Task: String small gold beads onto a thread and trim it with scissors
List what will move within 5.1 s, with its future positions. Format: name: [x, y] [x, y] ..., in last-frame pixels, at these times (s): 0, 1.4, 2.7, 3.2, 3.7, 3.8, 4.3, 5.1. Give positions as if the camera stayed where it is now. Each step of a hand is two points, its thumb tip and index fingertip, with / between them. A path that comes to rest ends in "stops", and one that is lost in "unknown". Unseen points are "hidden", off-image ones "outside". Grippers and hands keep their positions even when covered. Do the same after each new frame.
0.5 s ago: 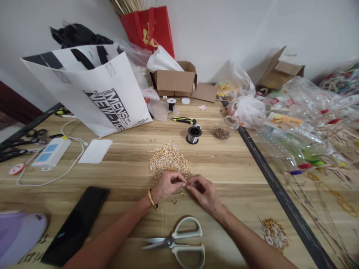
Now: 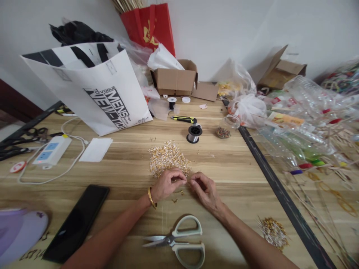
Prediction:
left hand: [187, 181]/[187, 184] [188, 181]/[188, 183] [183, 191]/[182, 192] [183, 188]/[183, 191] [181, 189]/[184, 190] [182, 189]/[185, 190] [182, 192]/[180, 192] [182, 194]/[181, 193]

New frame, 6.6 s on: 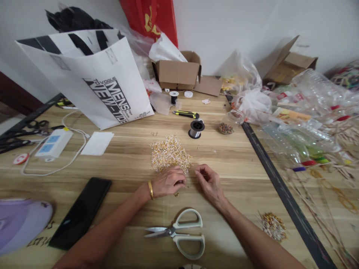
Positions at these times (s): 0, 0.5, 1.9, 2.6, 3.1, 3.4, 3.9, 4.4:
thin clear beading thread: [194, 173] [193, 173] [192, 174] [187, 178] [189, 177] [190, 175] [188, 177] [186, 180]
left hand: [185, 185]/[183, 188] [184, 179]/[184, 181] [181, 182]/[182, 184] [184, 181]/[185, 180] [184, 181]/[186, 183] stops
right hand: [196, 172]/[196, 174] [196, 172]/[195, 175] [195, 175]/[194, 177] [190, 180]/[189, 182] [194, 175]/[194, 177] [197, 172]/[197, 174] [194, 178]/[193, 180] [189, 184]/[185, 186]

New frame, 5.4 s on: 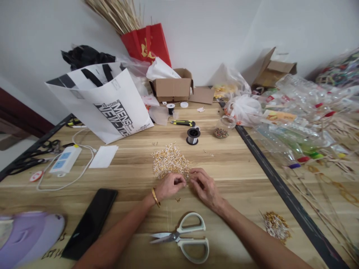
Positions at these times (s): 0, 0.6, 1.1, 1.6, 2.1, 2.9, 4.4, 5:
left hand: [185, 185]/[186, 187] [185, 185]/[186, 187] [187, 189]/[187, 191] [192, 189]/[189, 188] [191, 189]/[189, 189] [193, 188]/[189, 189] [191, 186]/[189, 187] [187, 184]/[188, 186]

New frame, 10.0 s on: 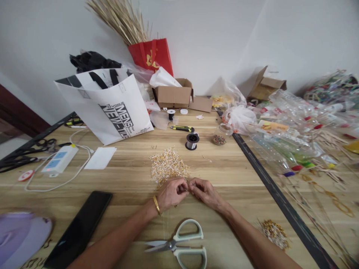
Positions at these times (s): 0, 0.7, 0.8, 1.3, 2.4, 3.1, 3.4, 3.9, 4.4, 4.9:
left hand: [186, 193]/[187, 192] [187, 185]/[185, 191] [188, 184]/[186, 190] [185, 178]/[184, 183] [185, 177]/[183, 180] [188, 181]/[187, 186] [187, 181]/[187, 183] [191, 191]/[190, 193] [191, 190]/[188, 193] [190, 188]/[187, 191]
right hand: [190, 187]/[193, 192] [191, 184]/[189, 187] [192, 183]/[189, 185] [190, 186]/[189, 189] [190, 189]/[192, 192] [186, 187]/[187, 190] [189, 185]/[190, 187] [190, 184]/[190, 187] [190, 183]/[189, 184] [194, 179]/[193, 180]

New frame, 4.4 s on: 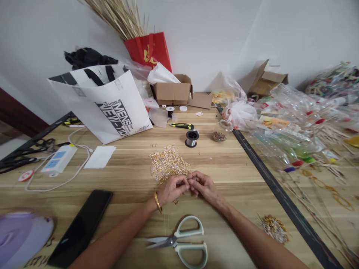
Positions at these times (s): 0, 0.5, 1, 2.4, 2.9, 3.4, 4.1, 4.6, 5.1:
left hand: [191, 187]/[188, 190] [190, 186]/[187, 188] [190, 183]/[185, 186] [190, 188]/[189, 190] [190, 189]/[190, 190] [188, 186]/[188, 187] [188, 183]/[187, 186] [187, 180]/[185, 184] [182, 174]/[180, 177]
right hand: [190, 181]/[189, 181] [194, 177]/[193, 177] [202, 177]/[201, 175] [190, 185]/[190, 187] [190, 184]/[191, 188] [190, 184]/[191, 188] [188, 186]/[190, 190] [189, 185]/[191, 190] [190, 182]/[192, 186]

